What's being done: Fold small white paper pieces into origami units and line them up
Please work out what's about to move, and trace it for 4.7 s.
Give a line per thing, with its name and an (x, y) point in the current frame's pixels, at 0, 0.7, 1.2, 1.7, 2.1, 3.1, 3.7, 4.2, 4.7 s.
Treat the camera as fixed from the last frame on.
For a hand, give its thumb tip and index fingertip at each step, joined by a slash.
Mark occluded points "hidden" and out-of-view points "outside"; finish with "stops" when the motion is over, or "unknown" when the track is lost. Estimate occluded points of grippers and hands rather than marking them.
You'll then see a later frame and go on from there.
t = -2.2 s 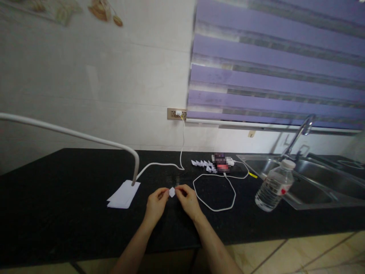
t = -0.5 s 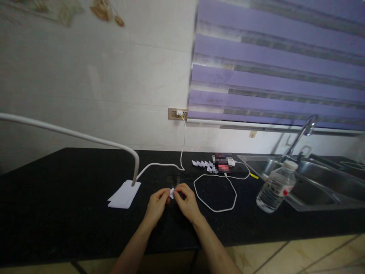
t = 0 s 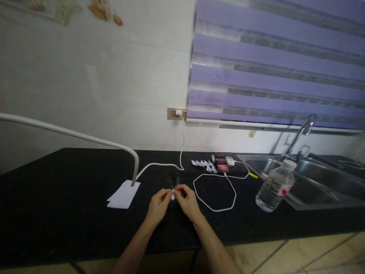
left hand: (173, 192)/(175, 195) (173, 193)/(174, 197) (171, 190)/(172, 191) (168, 189)/(170, 188) (167, 189)/(169, 189) (168, 190)/(170, 190) (171, 191)/(174, 192) (174, 194)/(176, 193) (171, 192)/(173, 192)

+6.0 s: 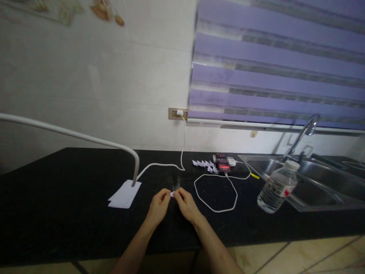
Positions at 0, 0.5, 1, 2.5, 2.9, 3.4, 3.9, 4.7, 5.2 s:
left hand: (171, 193)/(173, 196) (171, 198)/(168, 205) (171, 198)/(170, 205) (171, 190)/(174, 192) (172, 190)/(174, 190) (173, 191)/(175, 190) (173, 193)/(175, 192) (172, 192)/(173, 192) (170, 193)/(174, 196)
right hand: (175, 193)/(176, 200) (175, 198)/(178, 206) (176, 197)/(176, 205) (175, 192)/(172, 192) (176, 191)/(174, 192) (175, 191)/(174, 193) (174, 193)/(173, 193) (177, 191)/(175, 194) (175, 191)/(175, 196)

